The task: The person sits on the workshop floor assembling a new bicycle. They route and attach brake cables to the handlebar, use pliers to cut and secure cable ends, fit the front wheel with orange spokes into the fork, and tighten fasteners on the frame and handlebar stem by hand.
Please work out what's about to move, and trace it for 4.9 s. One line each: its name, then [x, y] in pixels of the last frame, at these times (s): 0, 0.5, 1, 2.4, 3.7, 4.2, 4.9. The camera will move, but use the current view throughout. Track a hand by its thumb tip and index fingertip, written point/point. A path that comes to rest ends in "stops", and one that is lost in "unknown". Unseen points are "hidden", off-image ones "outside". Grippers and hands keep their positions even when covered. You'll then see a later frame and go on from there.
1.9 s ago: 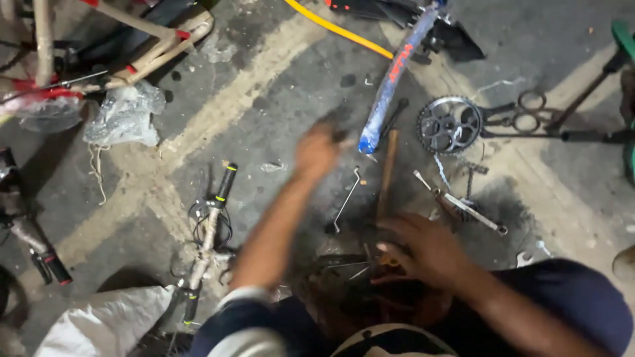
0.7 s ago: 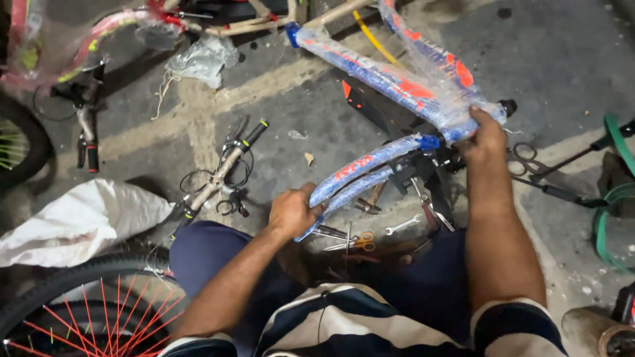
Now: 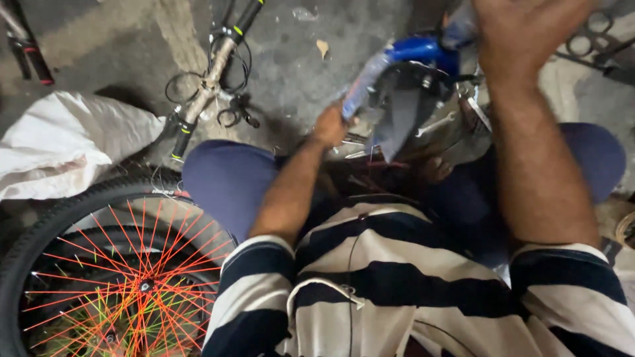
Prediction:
blue plastic-wrapped bicycle frame with fork: [458, 30] outside outside outside outside [396, 9] [394, 11]
wrapped handlebar with black and green grips and brake cables: [211, 81] [211, 81] [211, 81] [208, 82] outside outside outside
left hand: [357, 120]/[349, 102] [325, 126]/[321, 93] [311, 64]/[304, 60] [218, 82]/[212, 91] outside outside outside

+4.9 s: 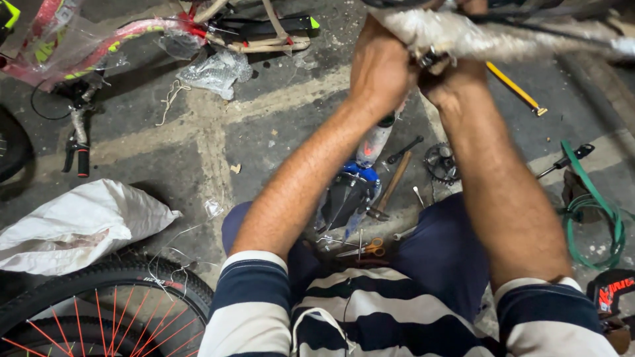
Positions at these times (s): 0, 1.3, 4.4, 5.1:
blue plastic-wrapped bicycle frame with fork: [381, 134] [436, 4] [399, 93] [433, 10]
wrapped handlebar with black and green grips and brake cables: [451, 35] [408, 62] [423, 77] [404, 72]
left hand: [424, 57]/[424, 21] [393, 105]/[385, 98] [392, 123]/[389, 112] [393, 117]/[391, 107]
right hand: outside [449, 18]/[435, 17] [407, 45]/[407, 41] [411, 43]/[415, 39]

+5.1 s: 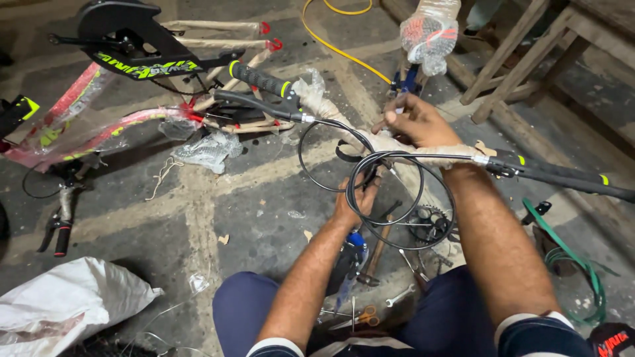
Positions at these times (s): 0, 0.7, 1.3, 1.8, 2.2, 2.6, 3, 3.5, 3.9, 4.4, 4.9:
blue plastic-wrapped bicycle frame with fork: [399, 99] [404, 99] [401, 100] [402, 106] [392, 127] [402, 97] [397, 102] [401, 102] stops
right hand: [386, 123]/[389, 120] [379, 129]/[391, 128] [384, 122]/[396, 121] [384, 125]/[395, 124] [389, 87]/[380, 94] [360, 99]/[338, 112] [384, 128]/[377, 126] [385, 138]/[378, 126] [379, 132]/[399, 131] [375, 133]/[383, 128] [380, 134]/[377, 130]

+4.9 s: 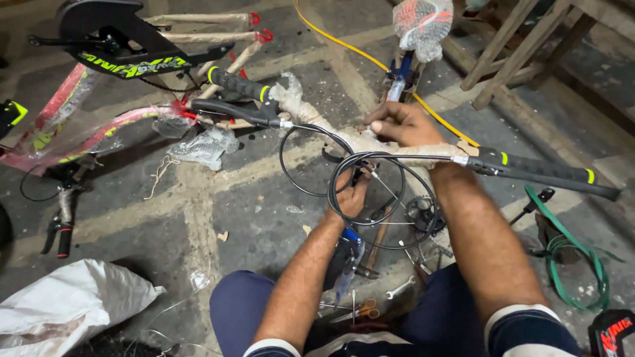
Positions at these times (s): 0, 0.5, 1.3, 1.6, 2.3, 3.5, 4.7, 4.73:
blue plastic-wrapped bicycle frame with fork: [395, 92] [395, 91] [397, 90] [397, 92] [396, 89] [330, 207] [414, 54] [413, 54]
wrapped handlebar with black and green grips and brake cables: [362, 143] [360, 142] [362, 143] [360, 144] [364, 149] [390, 163] [370, 151] [369, 151]
left hand: [367, 174]/[367, 162] [366, 176]/[366, 164] [368, 176]/[368, 166] [366, 176]/[368, 168] [365, 179]/[368, 172] [384, 177]/[374, 163] [378, 166]/[373, 154] [378, 165]/[373, 154]
right hand: [371, 128]/[367, 123] [369, 129]/[365, 122] [373, 127]/[371, 116] [373, 127]/[371, 121] [366, 125]/[386, 121] [400, 265]/[404, 264] [389, 89]/[380, 92] [389, 90]/[380, 93]

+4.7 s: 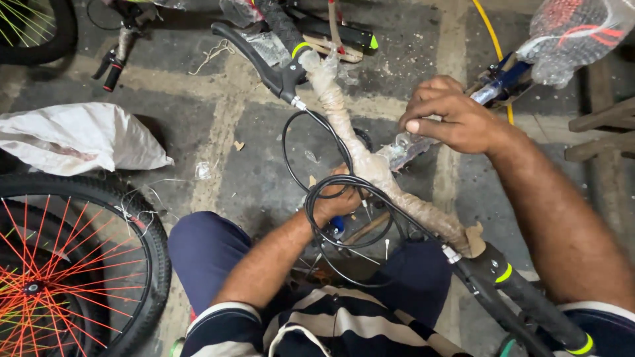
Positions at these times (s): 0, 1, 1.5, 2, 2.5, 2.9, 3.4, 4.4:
blue plastic-wrapped bicycle frame with fork: [480, 96] [455, 115] [458, 117] [454, 118] [458, 114] [449, 117] [460, 108] [470, 111]
small metal hex key: [404, 134] [420, 156] [413, 160] [414, 154] [413, 147] [413, 157] [409, 148] [403, 145]
right hand: [412, 131]/[405, 127] [435, 168]/[431, 157] [418, 168]/[421, 149] [423, 157]/[418, 154] [424, 149]/[422, 147] [426, 160]/[423, 158] [419, 147]/[422, 144] [411, 145]/[410, 144]

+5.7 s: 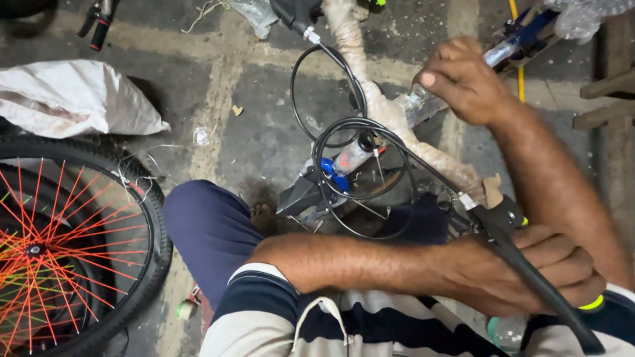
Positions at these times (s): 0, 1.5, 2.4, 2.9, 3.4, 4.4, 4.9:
wrapped handlebar with black and green grips and brake cables: [387, 114] [384, 112] [383, 110] [381, 106] [372, 100] stops
left hand: [556, 292]/[591, 271] [543, 284]/[581, 267] [544, 282]/[573, 263] [545, 282]/[571, 260] [549, 273]/[564, 255] stops
right hand: [425, 85]/[424, 85] [421, 87]/[412, 86] [420, 98]/[414, 76] [425, 78]/[422, 79] [409, 85]/[418, 86] [414, 95]/[409, 70] [408, 90]/[425, 81]

